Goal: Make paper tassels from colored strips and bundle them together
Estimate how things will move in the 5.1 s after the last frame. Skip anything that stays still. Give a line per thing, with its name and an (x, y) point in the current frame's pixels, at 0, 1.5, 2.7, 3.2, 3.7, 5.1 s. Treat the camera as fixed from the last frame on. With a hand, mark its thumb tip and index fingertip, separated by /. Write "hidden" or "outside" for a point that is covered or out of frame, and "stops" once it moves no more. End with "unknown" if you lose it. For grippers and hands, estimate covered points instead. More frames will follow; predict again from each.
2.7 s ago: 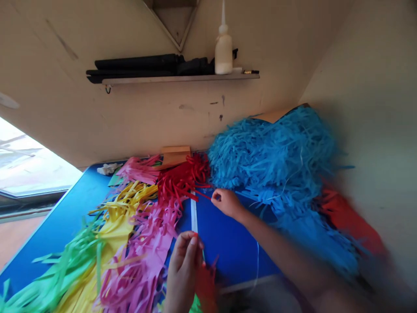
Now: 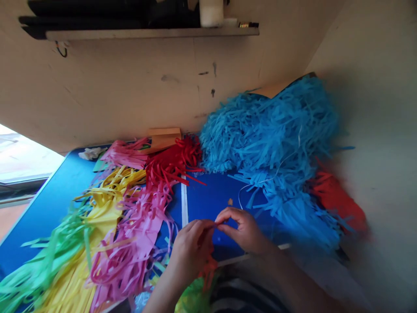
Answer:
orange paper tassel: (208, 265) (199, 264) (213, 245) hidden hidden hidden
white string: (240, 197) (240, 197) (240, 197) (239, 194) (248, 218) (337, 260)
thin red paper strip: (218, 223) (208, 224) (217, 228) hidden hidden hidden
left hand: (212, 230)/(215, 228) (203, 229)/(204, 229) (215, 234)/(214, 231) unknown
right hand: (216, 225)/(215, 223) (211, 225)/(207, 229) (222, 228)/(218, 229) (302, 131)/(300, 132) (272, 186)/(268, 190) (399, 151)/(382, 151)

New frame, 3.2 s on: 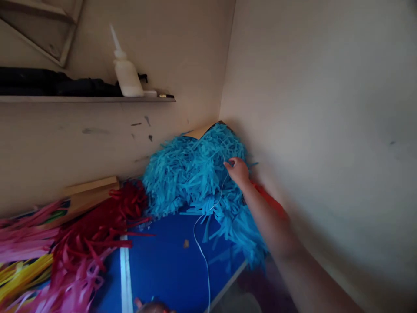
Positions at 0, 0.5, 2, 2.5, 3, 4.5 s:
white string: (197, 233) (205, 259) (277, 261) (228, 215) (192, 235) (180, 278)
blue paper tassel: hidden hidden hidden (212, 171) (198, 197) outside
right hand: (226, 163)/(226, 163) (209, 218)/(208, 223) (266, 170)/(263, 169) (215, 147)/(216, 156) (178, 225)/(177, 222) (172, 279)/(171, 298)

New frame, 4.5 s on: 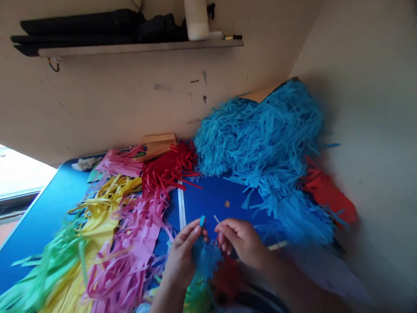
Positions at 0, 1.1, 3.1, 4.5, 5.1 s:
white string: (220, 223) (230, 259) (284, 217) hidden hidden
left hand: (201, 228)/(202, 222) (205, 234)/(201, 233) (222, 255)/(223, 247) (163, 159)/(160, 156) (158, 151)/(155, 147)

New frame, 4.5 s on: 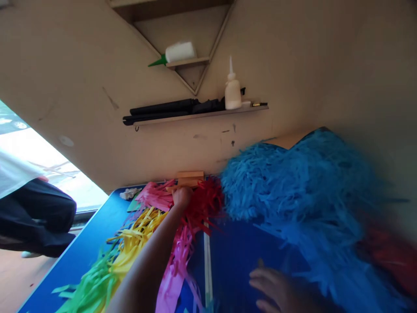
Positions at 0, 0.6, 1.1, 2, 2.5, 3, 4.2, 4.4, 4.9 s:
red fringed paper sheet: (201, 200) (199, 200) (188, 196) (205, 248) (219, 277) (180, 254) (220, 270) (258, 273) (249, 276)
left hand: (194, 194)/(191, 190) (191, 187)/(189, 183) (186, 163)/(183, 161) (187, 219)/(188, 212) (196, 269)/(203, 242) (136, 272)/(147, 246) (193, 284)/(212, 259) (220, 282)/(235, 264) (232, 292)/(241, 279)
right hand: (264, 304)/(249, 287) (249, 309)/(236, 289) outside/(235, 307) (193, 304)/(193, 241) unknown

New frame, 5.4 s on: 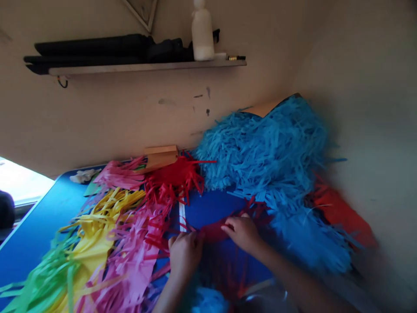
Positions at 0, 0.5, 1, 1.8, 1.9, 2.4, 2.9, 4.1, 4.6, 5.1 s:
left hand: (201, 232)/(198, 243) (200, 234)/(197, 243) (208, 242)/(210, 244) (202, 232)/(202, 236) (202, 229)/(201, 235) (202, 225)/(200, 226) (203, 229)/(205, 232) (206, 230)/(207, 230) (200, 233)/(204, 234) (200, 228)/(203, 228)
right hand: (223, 226)/(226, 229) (222, 222)/(227, 226) (232, 225)/(225, 219) (226, 223)/(228, 226) (225, 221)/(229, 225) (224, 218)/(224, 216) (216, 227)/(216, 224) (217, 222)/(219, 224) (221, 223)/(222, 223) (221, 217)/(222, 218)

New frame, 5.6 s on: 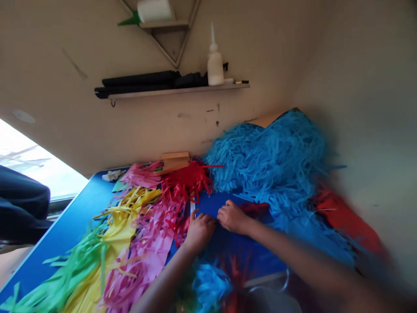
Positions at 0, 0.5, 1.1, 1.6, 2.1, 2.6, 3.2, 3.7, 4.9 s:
red fringed paper sheet: (217, 221) (227, 254) (208, 252) (194, 254) (210, 259) (217, 261) (227, 268) (228, 269) hidden
thin red paper strip: hidden hidden hidden (210, 191) (207, 234) (214, 236) (220, 242) (223, 242) hidden
left hand: (212, 220)/(215, 223) (205, 227)/(207, 227) (198, 241)/(201, 234) (185, 236)/(186, 237) (204, 234)/(205, 239) (211, 240)/(215, 241) (219, 247)/(220, 246) (219, 248)/(221, 249) unknown
right hand: (219, 218)/(220, 220) (208, 232)/(213, 231) (196, 233)/(202, 231) (213, 193)/(211, 195) (209, 233)/(209, 225) (216, 237)/(215, 234) (221, 243)/(219, 239) (227, 244)/(224, 237) (333, 200)/(325, 203)

